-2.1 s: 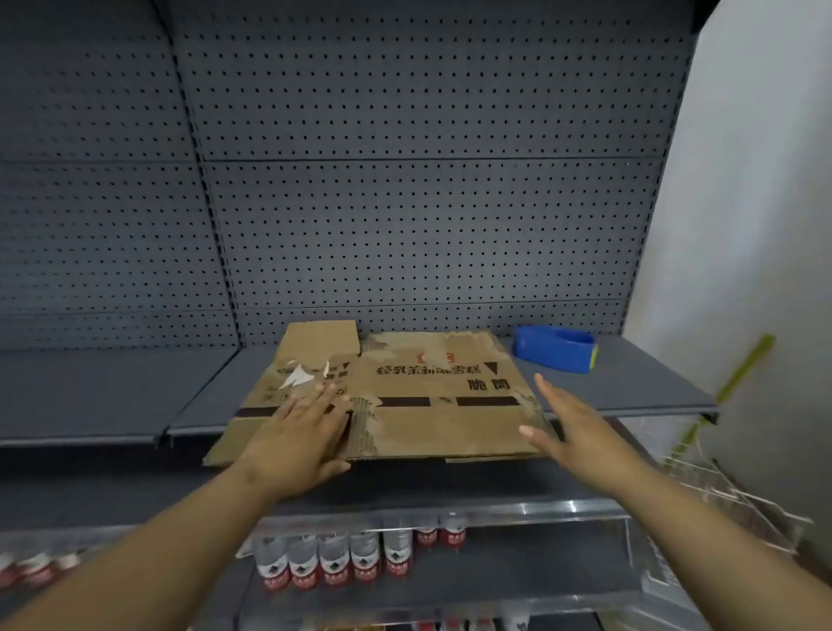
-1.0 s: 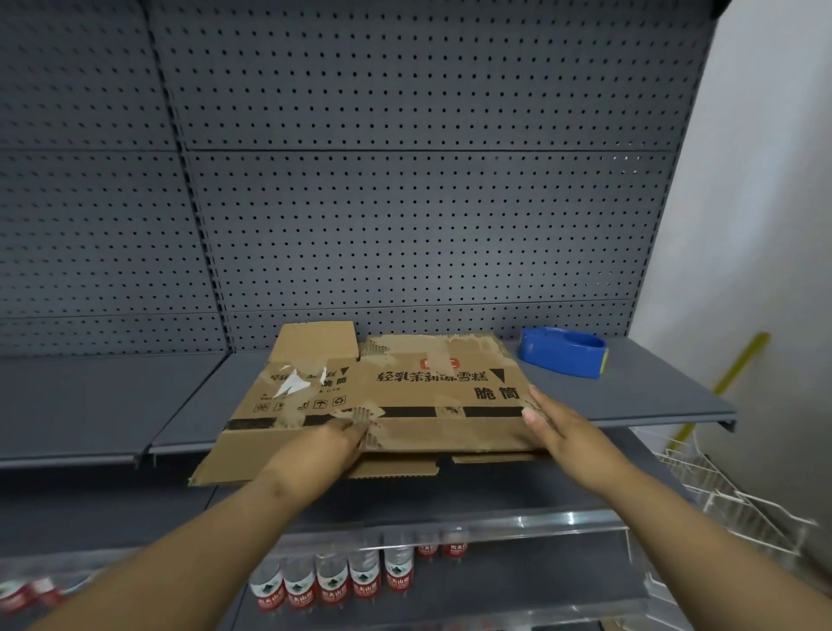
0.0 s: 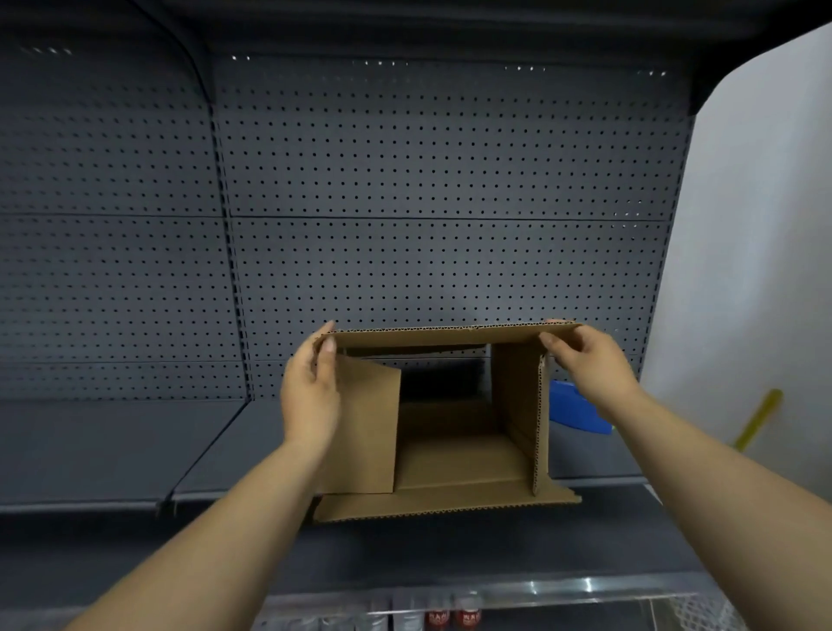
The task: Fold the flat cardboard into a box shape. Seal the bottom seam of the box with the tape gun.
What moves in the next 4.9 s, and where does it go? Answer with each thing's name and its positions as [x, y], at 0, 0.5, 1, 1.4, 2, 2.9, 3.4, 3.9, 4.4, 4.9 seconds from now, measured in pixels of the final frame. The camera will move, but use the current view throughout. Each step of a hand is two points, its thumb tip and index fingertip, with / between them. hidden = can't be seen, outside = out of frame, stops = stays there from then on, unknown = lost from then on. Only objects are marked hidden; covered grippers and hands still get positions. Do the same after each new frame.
brown cardboard box: [435, 416] [425, 411] [419, 413] [418, 412] [414, 404] [424, 397] [434, 392] [435, 398] [425, 403] [435, 402]
blue tape gun: [577, 409] [577, 409] [577, 409] [577, 409] [577, 409] [577, 409] [568, 397] [521, 276] [460, 451] [441, 446]
left hand: [328, 333]/[338, 317] [303, 368]/[330, 342] [339, 397]/[307, 351] [325, 413]/[362, 358] [353, 414]/[352, 369] [447, 477]/[460, 379] [453, 447]/[454, 385] [433, 439]/[422, 366] [388, 419]/[406, 359] [368, 429]/[396, 370]
right hand: [540, 333]/[538, 327] [555, 349]/[527, 336] [505, 388]/[513, 344] [485, 398]/[497, 349] [473, 450]/[480, 356] [542, 361]/[562, 335] [556, 401]/[560, 379] [513, 282]/[532, 237] [457, 477]/[448, 405] [420, 455]/[428, 398]

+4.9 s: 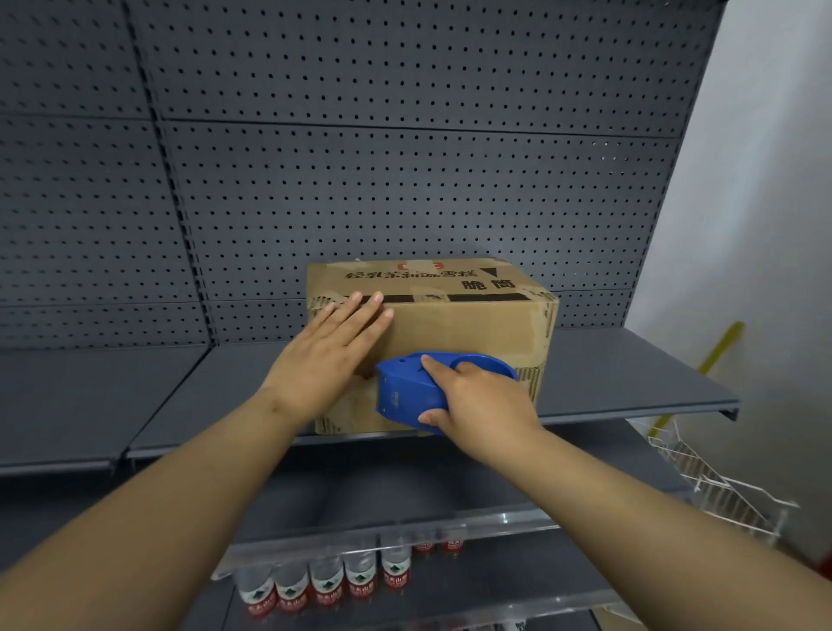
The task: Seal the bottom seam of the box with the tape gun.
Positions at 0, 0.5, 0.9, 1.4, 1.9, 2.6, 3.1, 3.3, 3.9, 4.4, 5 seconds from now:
blue tape gun: [439, 389] [436, 388] [440, 390] [438, 390] [434, 389] [445, 385] [413, 384] stops
left hand: [351, 373]/[382, 305] [353, 374]/[367, 375] [383, 367]/[395, 365] [377, 380]/[386, 373] [368, 364]/[373, 376] [341, 362]/[346, 372] [307, 367]/[312, 366] [301, 368]/[307, 368] [310, 359]/[319, 357] [304, 363]/[328, 376] [335, 345]/[326, 329]
right hand: [414, 400]/[420, 336] [417, 393]/[421, 330] [423, 398]/[424, 335] [417, 396]/[420, 337] [417, 395]/[414, 332] [430, 388]/[431, 326] [394, 387]/[402, 327] [389, 388]/[397, 329] [389, 387]/[398, 329] [385, 388]/[396, 329] [387, 399]/[405, 339]

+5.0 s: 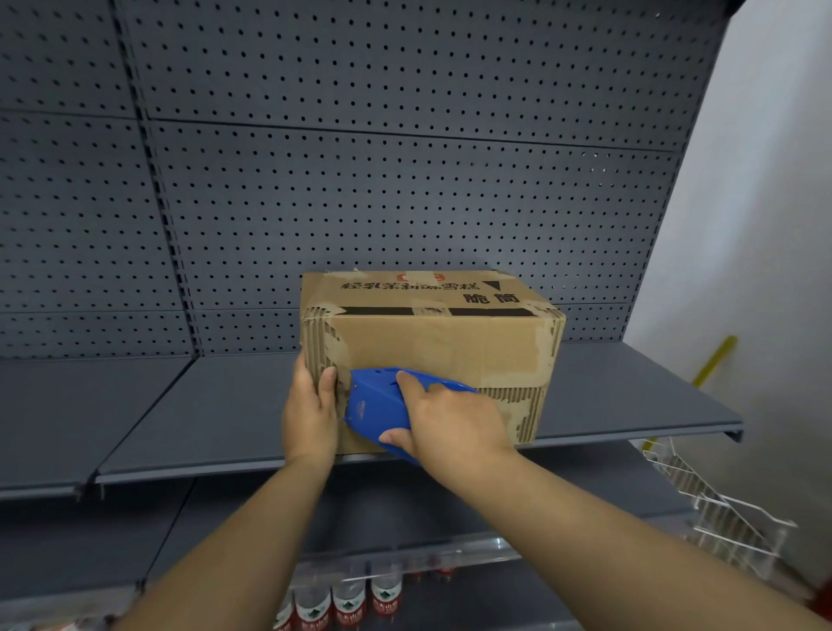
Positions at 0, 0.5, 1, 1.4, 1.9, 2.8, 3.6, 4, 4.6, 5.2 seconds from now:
brown cardboard box: [429, 358] [431, 355] [431, 358] [433, 358] [429, 359] [425, 358] [426, 359] [418, 361] [415, 357] [410, 360]
blue tape gun: [406, 411] [411, 408] [502, 404] [510, 403] [513, 404] [577, 410] [634, 403] [624, 394] [655, 396] [599, 394]
left hand: [327, 362]/[318, 343] [324, 361]/[321, 349] [320, 362]/[319, 351] [317, 363]/[297, 341] [438, 394]/[439, 346] [433, 385]/[439, 340] [424, 387]/[432, 343] [514, 391]/[543, 360] [510, 392]/[539, 363] [510, 395]/[539, 365]
right hand: [382, 422]/[402, 357] [392, 418]/[404, 350] [487, 411]/[487, 344] [480, 406]/[497, 342] [484, 409]/[498, 344] [553, 418]/[554, 350] [611, 406]/[617, 341] [603, 403]/[606, 342] [645, 401]/[635, 340] [577, 390]/[581, 335]

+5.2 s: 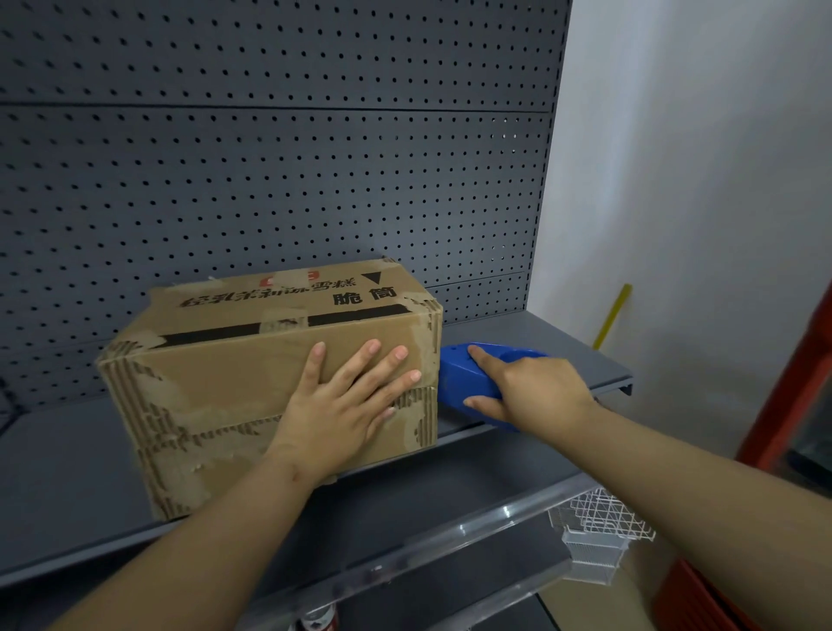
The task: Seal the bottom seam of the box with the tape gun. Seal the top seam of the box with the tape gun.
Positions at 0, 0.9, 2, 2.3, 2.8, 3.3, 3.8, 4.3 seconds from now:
brown cardboard box: [276, 381] [275, 382] [283, 381] [266, 385] [256, 394] [252, 400] [268, 403] [268, 403]
blue tape gun: [486, 383] [481, 370] [460, 275] [459, 276] [393, 251] [245, 334] outside hidden
left hand: [394, 401]/[417, 364] [395, 403]/[419, 363] [414, 416]/[455, 383] [431, 419]/[439, 383] [149, 403]/[9, 416] [116, 415]/[155, 432] outside unknown
right hand: [463, 382]/[463, 321] [463, 370]/[462, 318] [441, 259]/[469, 208] [440, 261]/[471, 209] [371, 234]/[407, 174] [208, 321]/[261, 234] outside/[45, 189] unknown

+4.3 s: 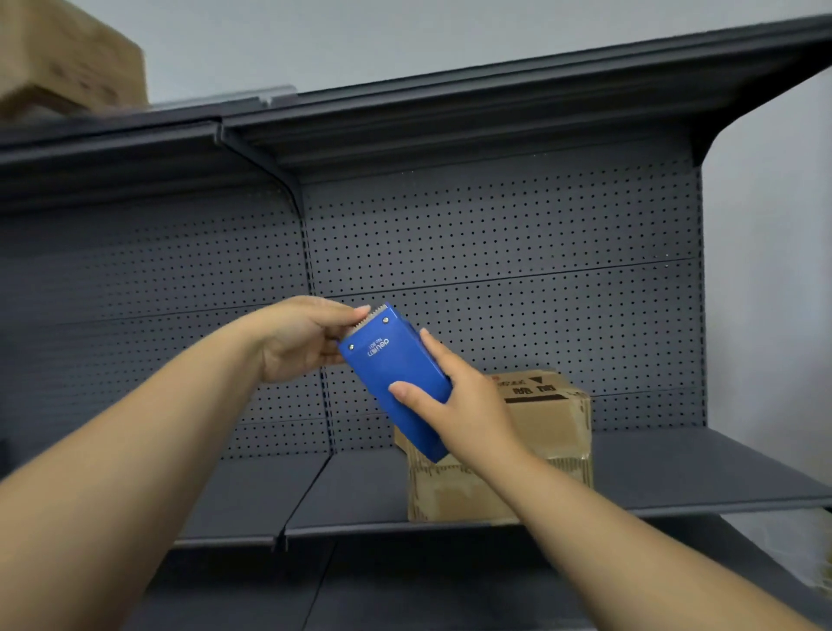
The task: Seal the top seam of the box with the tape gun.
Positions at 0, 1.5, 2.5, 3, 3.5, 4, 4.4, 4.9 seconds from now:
brown cardboard box: [499, 449] [499, 449] [492, 439] [495, 438] [497, 439] [489, 429] [484, 413] [484, 410]
blue tape gun: [400, 380] [410, 515] [412, 510] [407, 514] [410, 497] [405, 492] [401, 502] [395, 494]
left hand: [375, 314]/[380, 332] [414, 378]/[404, 394] [414, 395]/[404, 372] [432, 420]/[428, 392] [435, 402]/[442, 387] [432, 377]/[437, 373] [428, 361]/[412, 359] [426, 374]/[419, 357]
right hand: [389, 383]/[421, 321] [397, 466]/[430, 456] [398, 468]/[428, 465] [397, 480]/[436, 468] [399, 467]/[432, 457] [395, 459]/[423, 458] [395, 461]/[431, 471] [386, 453]/[416, 466]

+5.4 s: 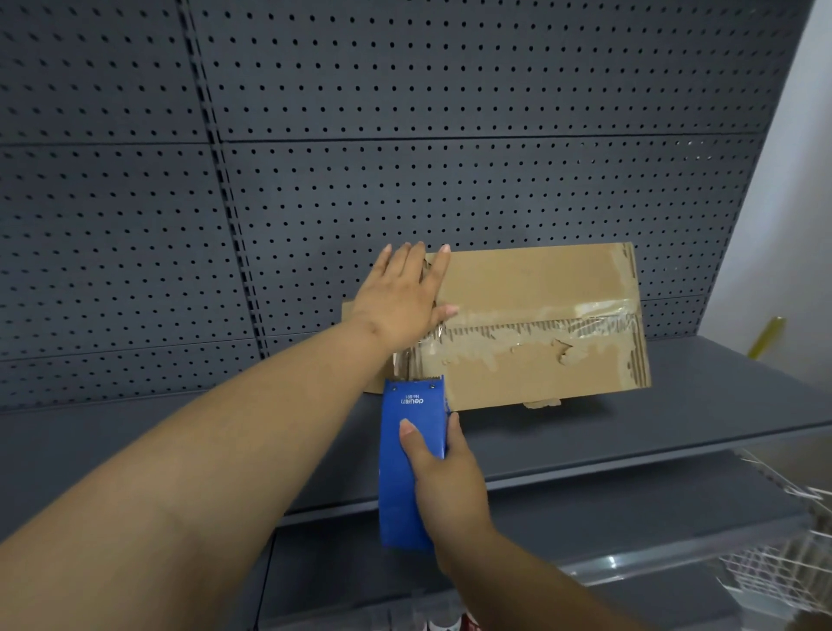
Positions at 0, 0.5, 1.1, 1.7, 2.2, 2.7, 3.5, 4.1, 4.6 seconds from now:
brown cardboard box: [514, 328] [512, 325] [516, 328] [513, 332] [515, 354] [539, 385] [531, 391] [542, 390] [539, 390]
blue tape gun: [411, 462] [430, 541] [435, 514] [397, 530] [566, 390] [567, 302] [537, 325] stops
left hand: [455, 300]/[442, 239] [456, 299]/[444, 238] [459, 300]/[445, 238] [458, 305]/[443, 240] [436, 300]/[401, 253] [434, 346]/[396, 310] [436, 445]/[404, 429] [423, 421]/[420, 423] [412, 415]/[435, 428]
right hand: [400, 420]/[431, 407] [416, 485]/[426, 480] [421, 448]/[429, 471] [369, 465]/[386, 491] [538, 340]/[529, 364] [533, 275]/[543, 220] [510, 306]/[514, 274] [508, 311]/[515, 266] [510, 307]/[514, 253]

